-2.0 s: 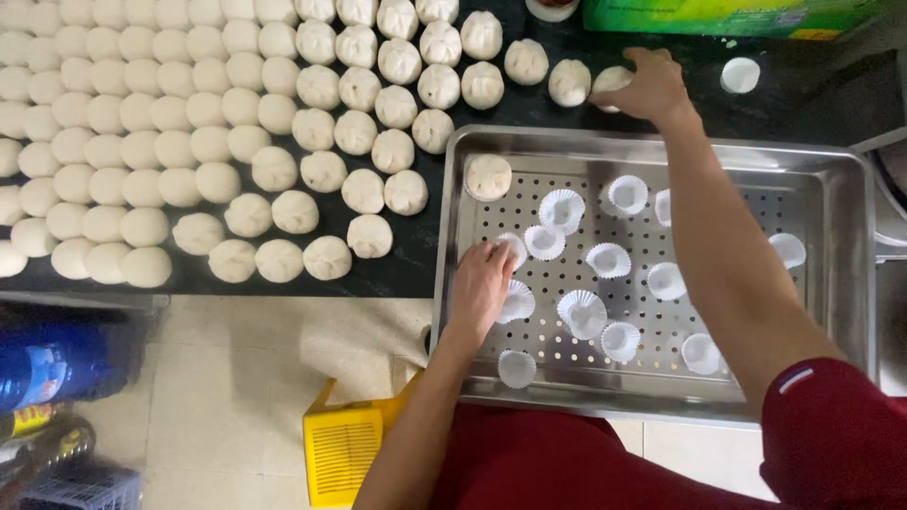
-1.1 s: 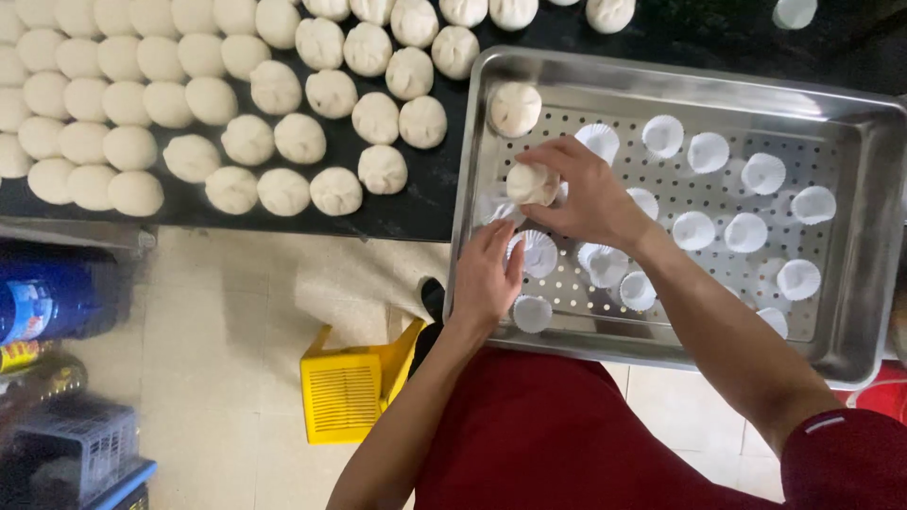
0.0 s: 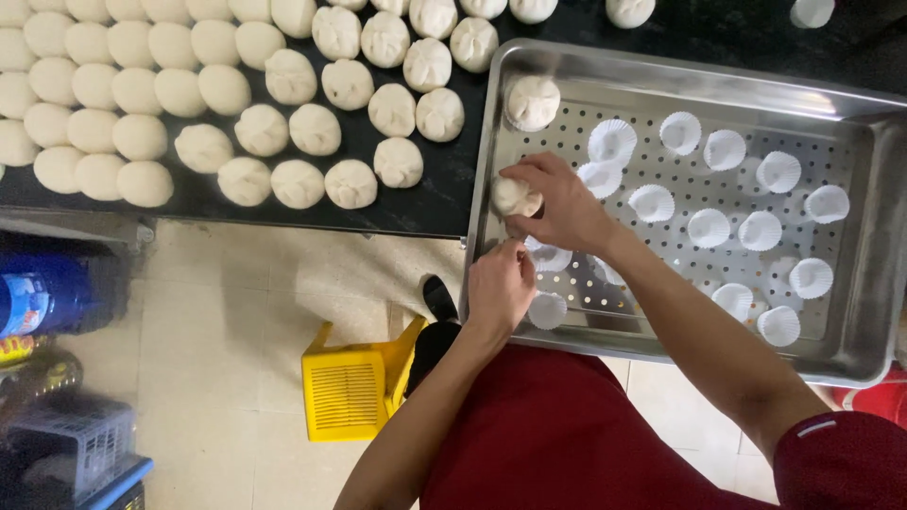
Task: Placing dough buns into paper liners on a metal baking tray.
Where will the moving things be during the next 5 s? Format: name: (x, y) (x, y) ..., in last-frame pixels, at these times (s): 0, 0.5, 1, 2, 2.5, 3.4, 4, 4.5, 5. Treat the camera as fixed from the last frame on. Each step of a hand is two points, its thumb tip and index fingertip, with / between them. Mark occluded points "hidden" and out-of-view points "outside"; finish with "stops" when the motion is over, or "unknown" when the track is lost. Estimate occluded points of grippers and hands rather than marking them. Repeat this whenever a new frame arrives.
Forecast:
pleated dough bun: (516, 195) (490, 184) stops
pleated dough bun: (629, 9) outside (584, 84) (516, 266) (481, 283) (473, 273) stops
pleated dough bun: outside outside outside outside outside outside outside (643, 73) (608, 110)
white paper liner: (547, 309) (547, 309) (547, 309) (430, 269) (404, 271) (603, 161) (580, 120) (595, 116) (582, 131)
left hand: (527, 257)/(522, 255) (529, 253)/(522, 242) (562, 263)/(545, 220) (423, 273)/(421, 261) (395, 268)/(393, 257) (587, 166)/(577, 164) (571, 123)/(563, 114) (610, 130)/(584, 93) (573, 154)/(563, 134)
right hand: (512, 225)/(504, 174) (600, 4)/outside unknown

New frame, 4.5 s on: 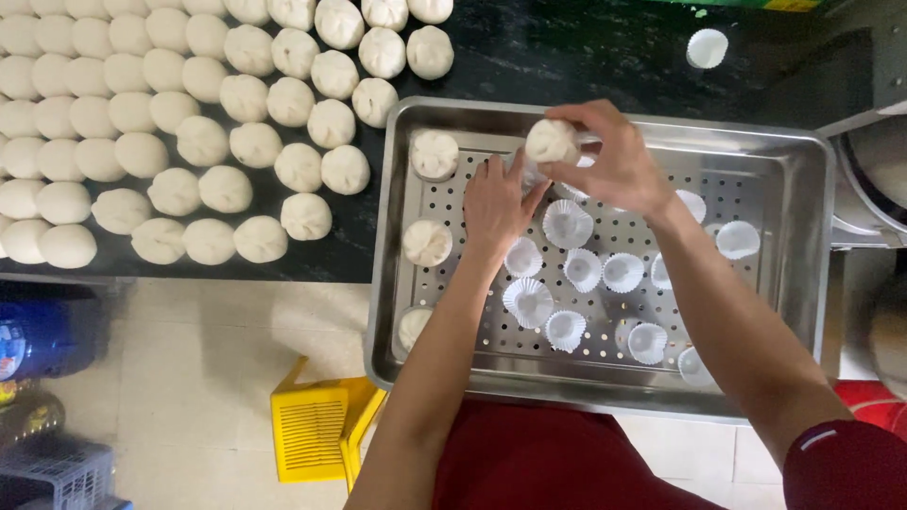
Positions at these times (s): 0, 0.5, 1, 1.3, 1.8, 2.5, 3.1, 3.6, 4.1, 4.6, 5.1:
pleated dough bun: (551, 143) (532, 171) (494, 158) (488, 157) (497, 160) stops
pleated dough bun: (429, 52) (429, 52) (429, 52) (429, 52) (420, 39) (521, 193) (505, 258) (479, 265) (482, 261) stops
pleated dough bun: (346, 170) (346, 170) (346, 170) (346, 170) (346, 170) (346, 170) (346, 170) (346, 170) (344, 169) (375, 164) (533, 306)
white paper liner: (531, 170) (515, 188) hidden hidden hidden hidden hidden hidden hidden hidden hidden
white paper liner: (523, 256) (523, 256) (515, 258) (511, 253) (514, 236) (517, 240) hidden hidden hidden hidden hidden
white paper liner: (529, 302) (529, 302) (529, 302) (529, 302) (529, 302) (529, 302) (539, 330) (519, 336) (509, 330) (521, 331) (518, 340)
left hand: (547, 183)/(520, 147) (508, 210)/(498, 191) (520, 252)/(503, 235) (512, 249)/(501, 235) (520, 236)/(515, 226) (546, 254)/(515, 214) (521, 319)/(520, 309) (513, 324)/(501, 310) (503, 319)/(501, 300) (517, 319)/(513, 309) (528, 361)/(521, 313)
right hand: (545, 167)/(552, 114) (530, 195)/(530, 147) (494, 181)/(494, 137) (483, 179)/(480, 127) (419, 65)/(419, 8) (520, 213)/(522, 153) (507, 274)/(497, 220) (475, 295)/(468, 231) (351, 194)/(323, 147) (375, 188)/(364, 147) (535, 341)/(534, 284)

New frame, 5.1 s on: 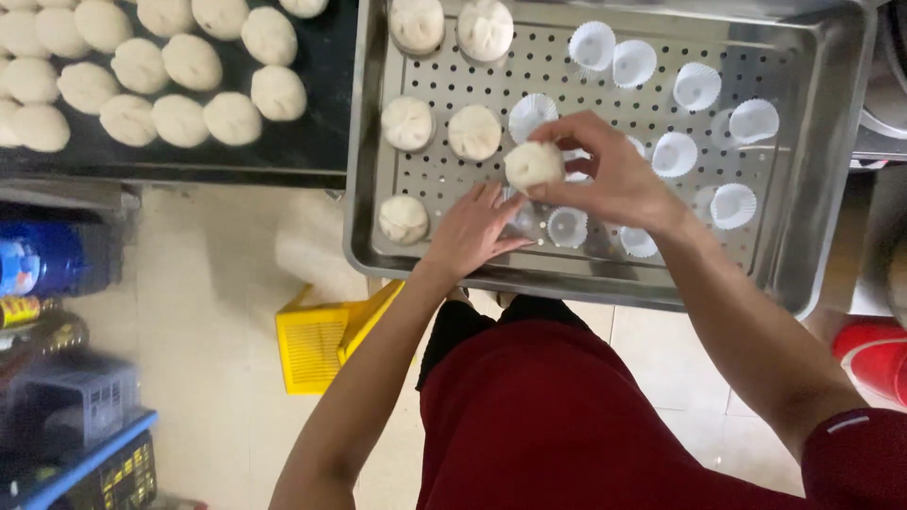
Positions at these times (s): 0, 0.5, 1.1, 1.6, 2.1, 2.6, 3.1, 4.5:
perforated metal tray: (609, 142) (609, 142) (609, 142) (614, 137) (653, 148) (649, 143) (658, 117) (658, 117)
pleated dough bun: (534, 167) (519, 206) (490, 217) (534, 24) stops
pleated dough bun: (278, 92) (278, 92) (278, 92) (278, 92) (278, 92) (278, 92) (278, 92) (672, 187)
white paper liner: (592, 45) (592, 45) (592, 45) (592, 45) (592, 45) (592, 45) (592, 45) (713, 115)
left hand: (528, 244)/(523, 194) (453, 226)/(447, 200) (373, 219)/(371, 206) (392, 238)/(374, 207) (421, 75)/(410, 54) outside outside (745, 96)/(754, 93)
right hand: (535, 194)/(536, 138) (520, 237)/(510, 195) (487, 246)/(472, 203) (809, 154)/(867, 141) (790, 278)/(800, 289) (671, 319)/(665, 334) (569, 174)/(584, 152) (661, 201)/(692, 171)

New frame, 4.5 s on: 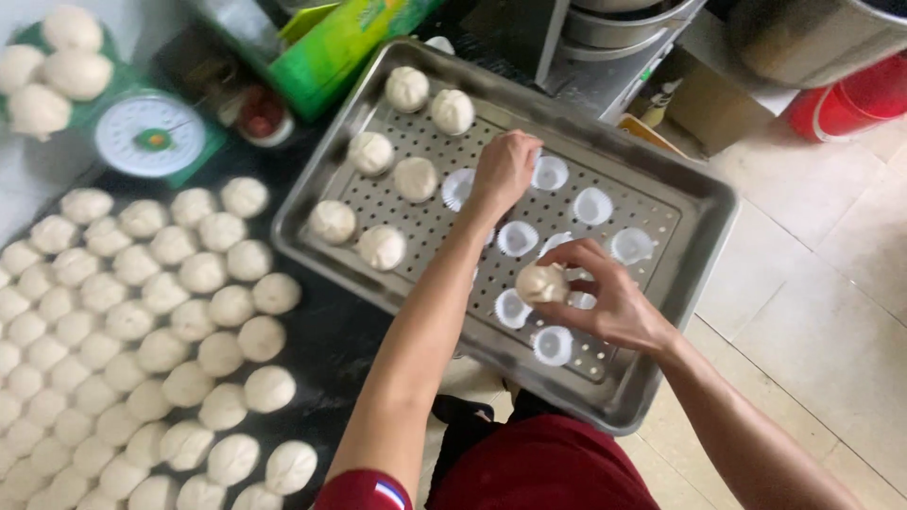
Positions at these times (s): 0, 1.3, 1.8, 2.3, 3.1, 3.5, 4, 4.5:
pleated dough bun: (541, 283) (489, 132) (485, 134) (480, 125) stops
pleated dough bun: (276, 293) (276, 293) (276, 293) (276, 293) (259, 299) (375, 180) (473, 188) (460, 195)
white paper liner: (459, 190) (470, 221) (462, 224) (452, 226) (452, 226) (466, 220) (457, 210) hidden
left hand: (530, 152)/(533, 145) (479, 245)/(467, 237) (473, 235)/(470, 229) (463, 259)/(457, 245) (433, 297)/(418, 277) (469, 221)/(462, 212) (481, 222)/(442, 186) (436, 263)/(424, 249)
right hand: (541, 316)/(540, 269) (485, 155)/(483, 113) (482, 161)/(477, 111) (355, 227)/(337, 187) (267, 314)/(232, 293) (366, 213)/(365, 164) (465, 208)/(465, 166) (456, 215)/(447, 181)

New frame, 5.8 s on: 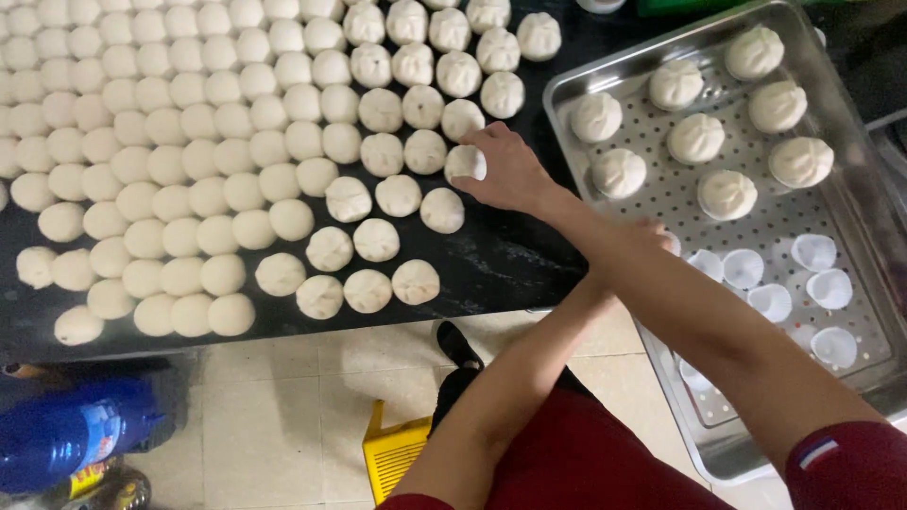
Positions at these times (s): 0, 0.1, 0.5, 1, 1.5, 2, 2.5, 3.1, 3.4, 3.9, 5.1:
pleated dough bun: (465, 166) (460, 168) (484, 158) (711, 239) (675, 254) (659, 241) (668, 215) stops
pleated dough bun: (442, 210) (442, 210) (442, 210) (442, 210) (442, 210) (442, 210) (442, 210) (452, 218) (670, 204) outside (815, 202)
white paper liner: (669, 245) (669, 249) (664, 246) (671, 265) hidden hidden hidden hidden hidden hidden hidden
white paper liner: (813, 252) (813, 252) (813, 252) (813, 252) (813, 252) (813, 252) (813, 252) (813, 252) (813, 252) (791, 227) hidden
left hand: (670, 256)/(660, 257) (672, 265)/(662, 255) (670, 267)/(651, 256) (682, 290)/(675, 228) (625, 261)/(618, 241) (606, 280)/(601, 265) (547, 284)/(541, 268) (512, 313)/(511, 301) (640, 310)/(647, 298) (792, 239)/(784, 220) (714, 258)/(713, 238)
right hand: (460, 186)/(462, 145) (452, 189)/(458, 144) (484, 182)/(494, 137) (705, 253)/(739, 209) (670, 270)/(692, 219) (649, 259)/(676, 202) (548, 229)/(557, 185) (453, 238)/(457, 195) (646, 229)/(682, 179) (884, 282)/outside (794, 214)/(843, 160)

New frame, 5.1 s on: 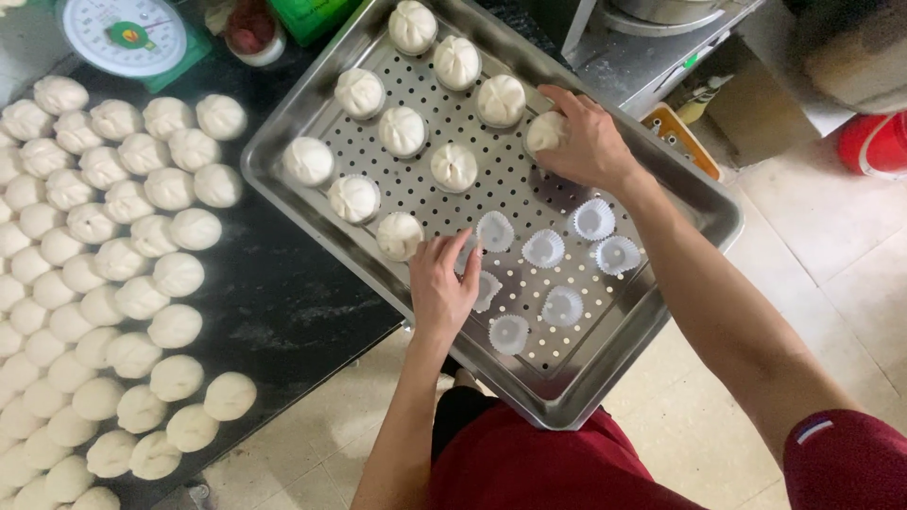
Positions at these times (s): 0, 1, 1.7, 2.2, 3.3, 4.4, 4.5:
pleated dough bun: (547, 135) (583, 115) stops
pleated dough bun: (230, 395) (230, 395) (303, 367) (691, 157) (675, 169) (600, 186) (591, 188)
white paper liner: (592, 218) (592, 218) (592, 218) (620, 184) (636, 185) hidden hidden
left hand: (478, 250)/(468, 231) (400, 394)/(402, 375) (469, 402)/(471, 391) (623, 195)/(613, 191) (647, 268)/(637, 251) (524, 288)/(521, 262) (466, 308)/(463, 281)
right hand: (539, 155)/(545, 84) (256, 409)/(220, 384) (325, 384)/(292, 348) (658, 184)/(687, 129) (648, 198)/(653, 152) (542, 164)/(547, 113) (446, 187)/(438, 144)

